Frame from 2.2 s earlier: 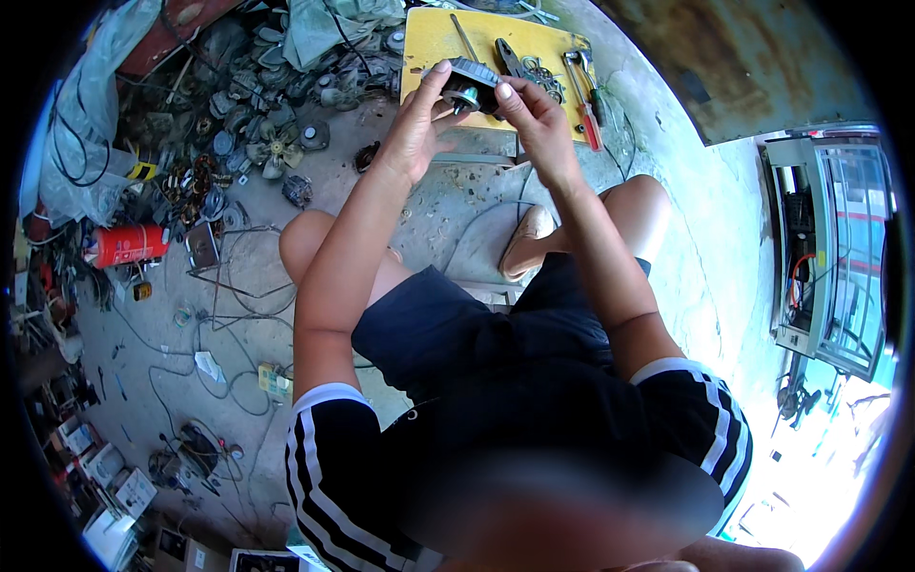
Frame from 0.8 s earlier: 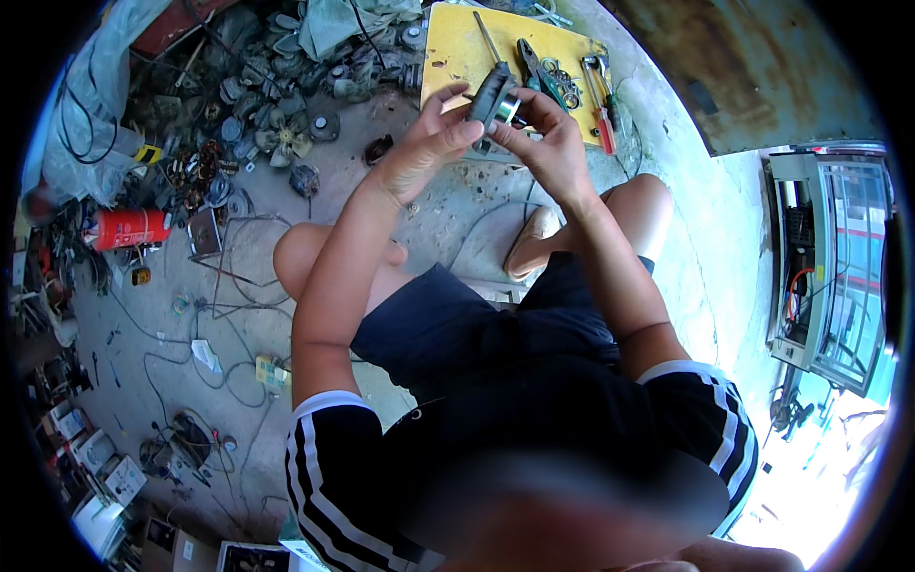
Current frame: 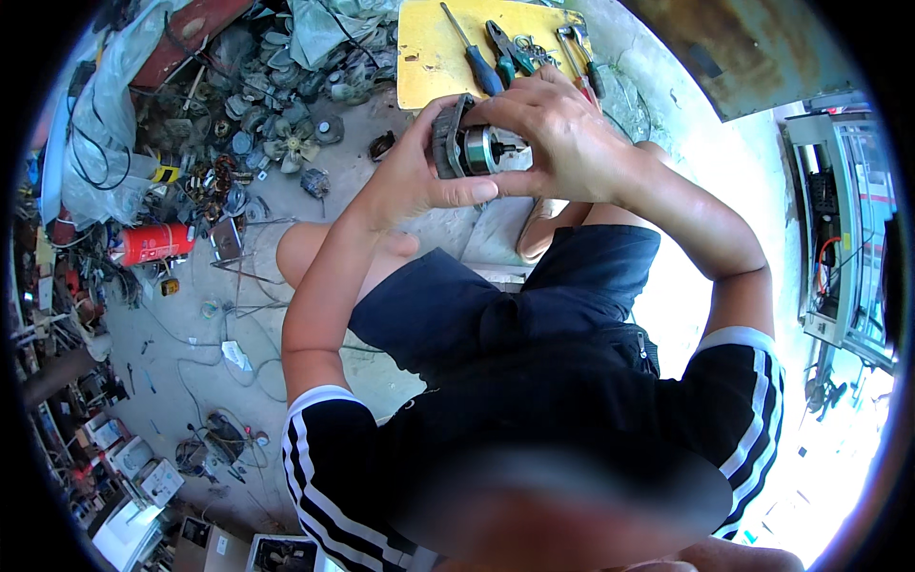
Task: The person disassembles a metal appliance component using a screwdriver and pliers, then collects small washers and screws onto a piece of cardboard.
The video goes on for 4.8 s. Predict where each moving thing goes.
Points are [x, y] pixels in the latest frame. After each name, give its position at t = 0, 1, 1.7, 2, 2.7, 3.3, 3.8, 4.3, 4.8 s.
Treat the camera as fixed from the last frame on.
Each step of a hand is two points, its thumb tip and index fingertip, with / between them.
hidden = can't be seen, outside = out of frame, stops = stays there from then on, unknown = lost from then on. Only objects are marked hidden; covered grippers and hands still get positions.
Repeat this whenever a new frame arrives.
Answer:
metal motor end cover: [457, 140] [501, 202] [517, 283] [483, 186] [453, 84] [397, 68] [404, 49] [439, 45] [444, 42]
green-handled pliers: [506, 50] [506, 50] [506, 50] [506, 50] [506, 50] [514, 56] [537, 51] [472, 48] [487, 42]
left hand: [493, 191]/[480, 101] [521, 262]/[522, 136] [535, 294]/[545, 199] [522, 238]/[478, 97] [467, 111]/[461, 74] [385, 77]/[413, 61] [426, 59]/[416, 40] [469, 66]/[416, 24] [470, 61]/[420, 16]
right hand: [489, 176]/[477, 124] [536, 248]/[516, 203] [545, 287]/[541, 241] [525, 209]/[505, 171] [474, 92]/[466, 107] [517, 89]/[550, 74] [544, 73]/[537, 76] [500, 93]/[485, 26] [511, 98]/[504, 33]

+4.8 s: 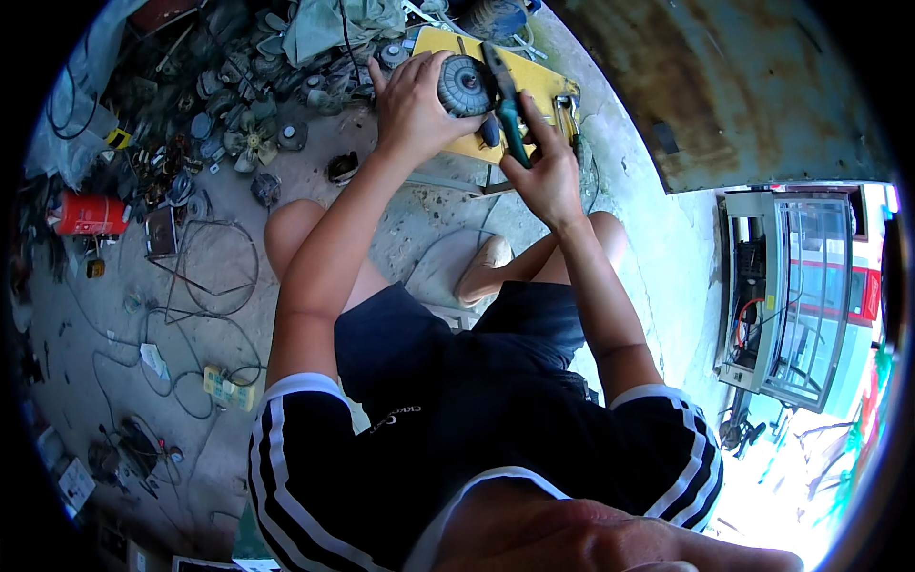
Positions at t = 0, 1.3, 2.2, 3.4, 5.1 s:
metal motor end cover: [463, 86] [463, 86] [457, 93] [473, 85] [384, 50]
green-handled pliers: [506, 100] [493, 119] [497, 120] [542, 145] [511, 102]
left hand: [479, 112]/[451, 52] [479, 109]/[461, 48] [475, 122]/[454, 59] [489, 118]/[463, 55] [337, 45]/[409, 47]
right hand: [510, 159]/[525, 96] [506, 187]/[513, 121] [510, 186]/[516, 118] [523, 169]/[556, 106] [507, 141]/[538, 111]

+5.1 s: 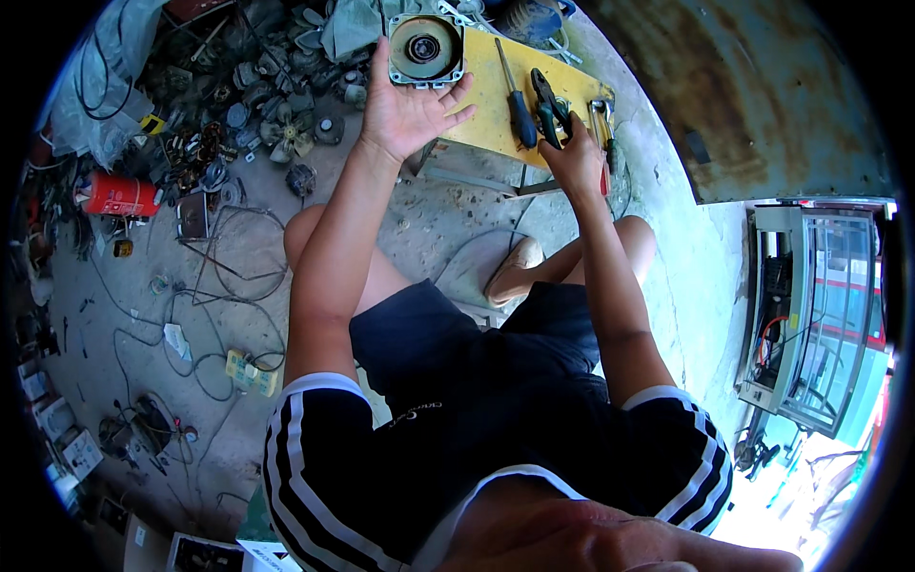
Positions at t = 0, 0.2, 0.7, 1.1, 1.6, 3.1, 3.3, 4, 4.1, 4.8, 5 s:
metal motor end cover: [425, 49] [419, 50] [411, 57] [426, 53] [460, 52] [488, 58] [488, 59] [486, 64] [485, 65] [476, 63] [475, 68]
green-handled pliers: [548, 104] [536, 104] [529, 96] [546, 98] stops
blue-handled screwdriver: [515, 94] [515, 94] [515, 94] [505, 88] [576, 56] [591, 103] [590, 104] [583, 108] [581, 109] [574, 111] [569, 115]
left hand: [378, 42]/[449, 47] [373, 43]/[442, 48] [373, 47]/[433, 54] [383, 43]/[447, 50] [419, 38]/[475, 44] [453, 22]/[496, 34] unknown
right hand: [543, 143]/[573, 114] [528, 139]/[559, 107] [517, 130]/[544, 106] [487, 110]/[515, 96] [567, 69]/[551, 61] [585, 135]/[560, 137] [584, 135]/[559, 138] [576, 136]/[546, 141] [568, 139]/[539, 142] [551, 137]/[522, 137] [541, 141]/[522, 148]

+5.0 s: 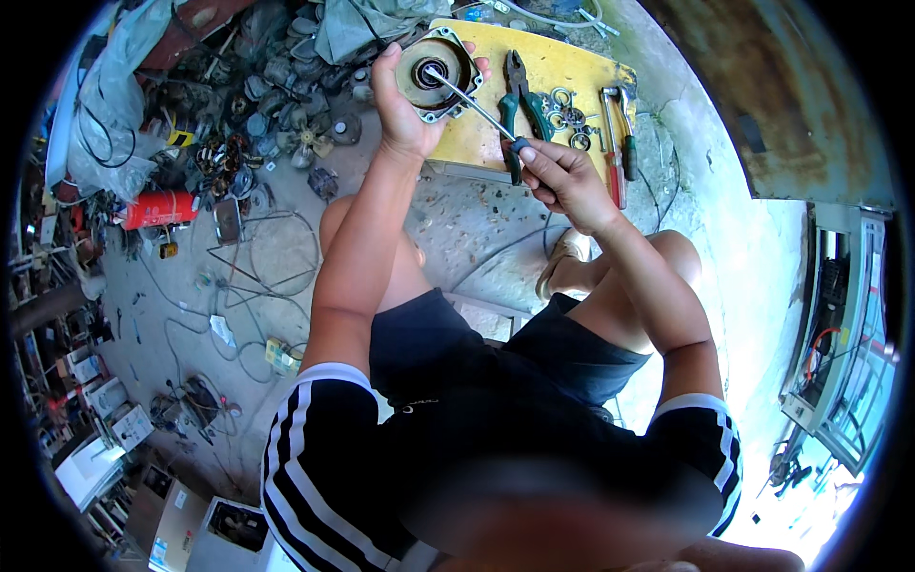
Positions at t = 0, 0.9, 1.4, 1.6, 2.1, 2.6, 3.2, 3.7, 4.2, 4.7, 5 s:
metal motor end cover: [433, 74] [427, 75] [433, 76] [442, 81] [444, 79] [436, 78] [435, 85] [445, 89] [401, 76] [420, 72] [422, 73]
blue-handled screwdriver: [513, 139] [511, 138] [504, 156] [506, 162] [509, 158] [501, 155] [504, 153] [506, 168] [522, 130] [520, 139] [519, 139]
left hand: [386, 45]/[462, 38] [379, 49]/[450, 37] [379, 37]/[458, 28] [401, 39]/[466, 36] [415, 42]/[465, 38] [408, 44]/[453, 39] [405, 53]/[448, 45] [413, 57]/[463, 49] [351, 52]/[411, 38] [364, 42]/[428, 24] [366, 42]/[432, 24]
right hand: [525, 151]/[507, 159] [517, 158]/[519, 137] [530, 156]/[482, 164] [517, 163]/[508, 201] [505, 168]/[526, 201] [492, 174]/[502, 195] [499, 173]/[518, 175] [497, 186]/[522, 211] [524, 165]/[523, 146] [532, 171]/[520, 137] [529, 170]/[518, 135]

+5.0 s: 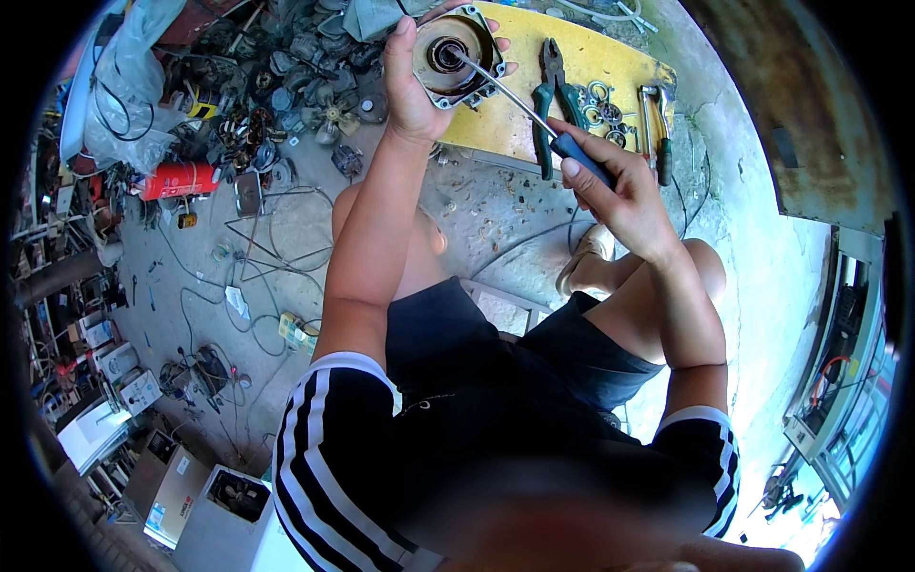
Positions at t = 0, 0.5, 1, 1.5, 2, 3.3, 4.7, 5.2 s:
metal motor end cover: [453, 57] [462, 61] [461, 61] [465, 65] [451, 59] [425, 56] [445, 56] [458, 63]
blue-handled screwdriver: [553, 134] [558, 138] [532, 147] [522, 163] [526, 142] [538, 109] [524, 140] [527, 142]
left hand: [394, 21]/[465, 7] [417, 25]/[474, 12] [410, 32]/[467, 14] [419, 35]/[487, 21] [396, 29]/[457, 8] [372, 33]/[432, 22] [381, 30]/[467, 13] [406, 34]/[480, 35]
right hand: [562, 168]/[552, 130] [567, 172]/[554, 135] [528, 162]/[537, 187] [539, 158]/[535, 201] [548, 149]/[514, 153] [535, 132]/[556, 128] [550, 139]/[510, 149] [526, 150]/[525, 188]

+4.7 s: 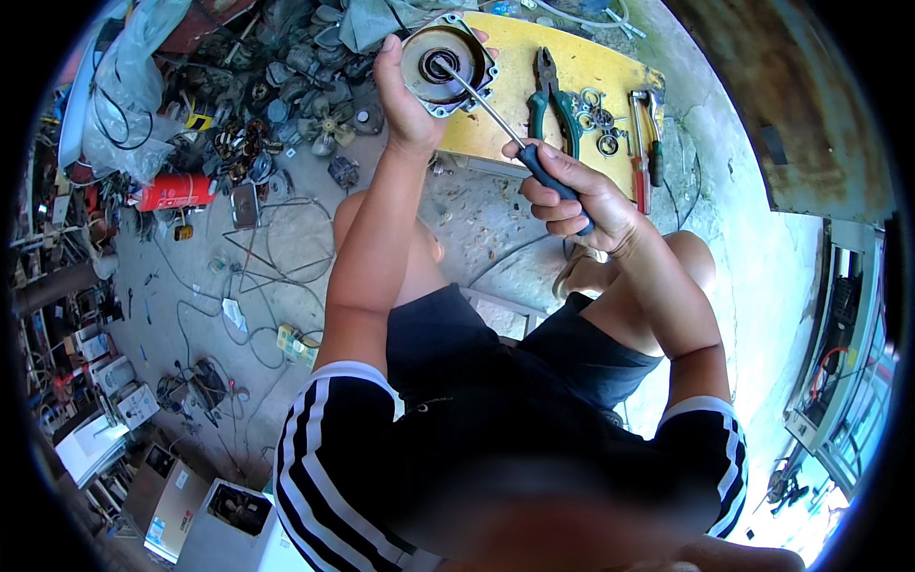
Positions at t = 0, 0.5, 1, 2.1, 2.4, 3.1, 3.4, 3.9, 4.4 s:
metal motor end cover: [445, 66] [456, 73] [459, 81] [441, 65] [443, 65] [458, 67] [459, 69] [459, 72] [462, 80]
blue-handled screwdriver: [522, 146] [524, 148] [530, 136] [540, 128] [541, 131] [539, 135] [528, 145] [521, 154] [519, 166]
left hand: [383, 41]/[465, 24] [406, 44]/[477, 46] [418, 48]/[457, 60] [381, 39]/[460, 31] [384, 40]/[463, 32] [406, 40]/[470, 34] [413, 41]/[479, 37] [412, 44]/[484, 43] [426, 52]/[480, 49]
right hand: [546, 144]/[508, 155] [524, 155]/[523, 193] [528, 158]/[547, 153] [545, 143]/[545, 163] [549, 139]/[539, 161] [544, 148]/[554, 151] [525, 156]/[545, 160] [528, 155]/[525, 192] [531, 160]/[527, 200]

